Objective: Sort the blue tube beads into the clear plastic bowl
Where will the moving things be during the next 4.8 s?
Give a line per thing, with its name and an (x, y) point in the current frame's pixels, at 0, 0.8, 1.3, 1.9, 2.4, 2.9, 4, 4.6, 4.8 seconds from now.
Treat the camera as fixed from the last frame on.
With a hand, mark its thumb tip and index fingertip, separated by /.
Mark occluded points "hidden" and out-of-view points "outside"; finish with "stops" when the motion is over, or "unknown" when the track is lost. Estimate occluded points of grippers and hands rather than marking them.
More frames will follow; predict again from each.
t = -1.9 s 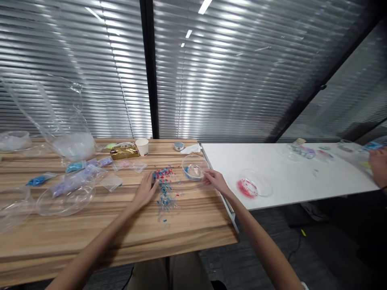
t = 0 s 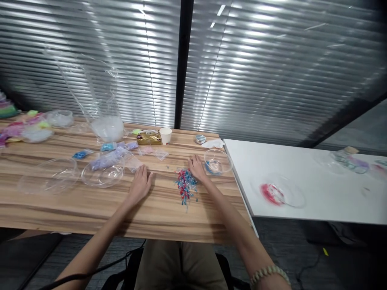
left hand: (152, 174)/(147, 166) (181, 173)/(180, 166) (187, 171)/(189, 166) (189, 183)/(191, 171) (190, 185)/(193, 172) (189, 192)/(195, 178) (182, 203)/(192, 176) (184, 200)/(193, 178) (186, 202)/(193, 179)
right hand: (188, 159)/(190, 154) (183, 189)/(187, 171) (185, 185)/(181, 178) (194, 179)/(188, 173) (198, 188)/(191, 186) (197, 202)/(192, 205) (196, 214)/(187, 214) (194, 207)/(185, 205) (195, 207)/(187, 206)

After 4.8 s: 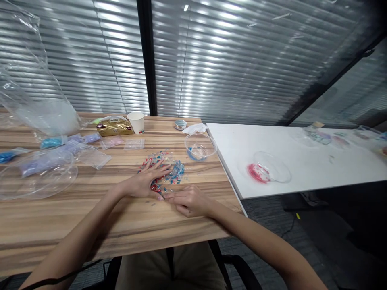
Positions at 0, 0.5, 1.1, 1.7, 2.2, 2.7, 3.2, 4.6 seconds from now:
right hand: (176, 203)/(165, 203) (176, 198)/(166, 198) (173, 199)/(163, 197) (173, 196)/(165, 196) (174, 197)/(166, 199) (173, 197)/(165, 195) stops

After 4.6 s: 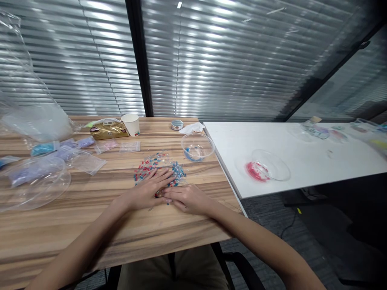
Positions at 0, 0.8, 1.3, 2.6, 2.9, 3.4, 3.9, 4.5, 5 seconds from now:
right hand: (172, 201)/(162, 198) (172, 200)/(162, 199) (172, 200)/(162, 198) (172, 200)/(163, 198) (171, 201)/(163, 198) (172, 200)/(163, 198) (172, 200)/(164, 199) (173, 199)/(167, 196) (180, 184)/(173, 183)

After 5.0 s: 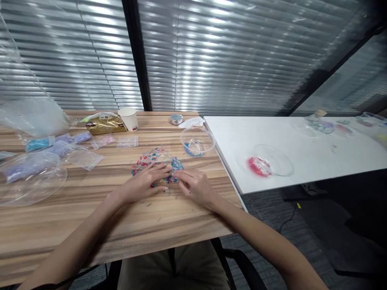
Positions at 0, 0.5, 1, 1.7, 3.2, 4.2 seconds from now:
clear plastic bowl with blue beads: (197, 143) (197, 143) (197, 143) (197, 143) (190, 151) (170, 162)
pile of red and blue tube beads: (159, 168) (161, 172) (159, 173) (158, 169) (156, 180) (156, 180)
left hand: (167, 189)/(174, 175) (160, 175)/(162, 177) (154, 175)/(158, 180) (156, 190)/(155, 197) (159, 168)/(158, 161) (150, 157)/(146, 142)
right hand: (179, 180)/(171, 179) (180, 181)/(177, 184) (174, 182)/(174, 182) (181, 172)/(178, 175) (185, 167)/(181, 164) (182, 185)/(173, 185)

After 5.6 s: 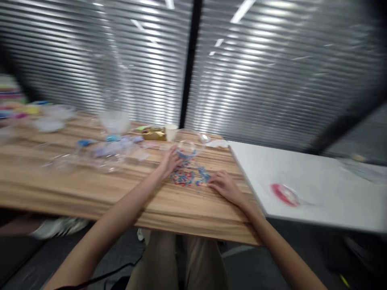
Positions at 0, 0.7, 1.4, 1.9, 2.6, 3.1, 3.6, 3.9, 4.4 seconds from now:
clear plastic bowl with blue beads: (186, 151) (184, 148) (199, 153) (201, 155) (195, 149) stops
left hand: (177, 147)/(178, 146) (178, 149)/(179, 149) (188, 152)/(192, 150) (193, 154)/(193, 150) (187, 149)/(188, 148) (184, 148)/(186, 148) (182, 149)/(186, 148) stops
right hand: (209, 183)/(208, 186) (209, 188)/(209, 188) (211, 176)/(209, 177) (224, 169)/(219, 168) (218, 169)/(214, 165) (200, 177)/(199, 178) (201, 174)/(200, 175) (195, 175)/(194, 174) (196, 177)/(195, 177)

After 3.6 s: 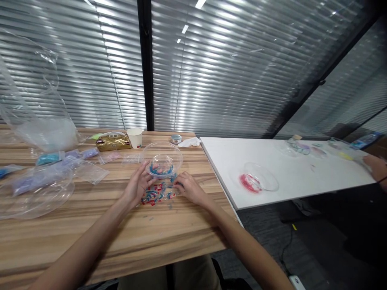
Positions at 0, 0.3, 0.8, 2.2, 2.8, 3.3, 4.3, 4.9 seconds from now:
right hand: (174, 185)/(173, 187) (168, 187)/(167, 187) (168, 190)/(168, 189) (188, 170)/(186, 171) (167, 191)/(166, 196) (168, 199)/(170, 198) (167, 196)/(172, 195) (172, 194)/(171, 194)

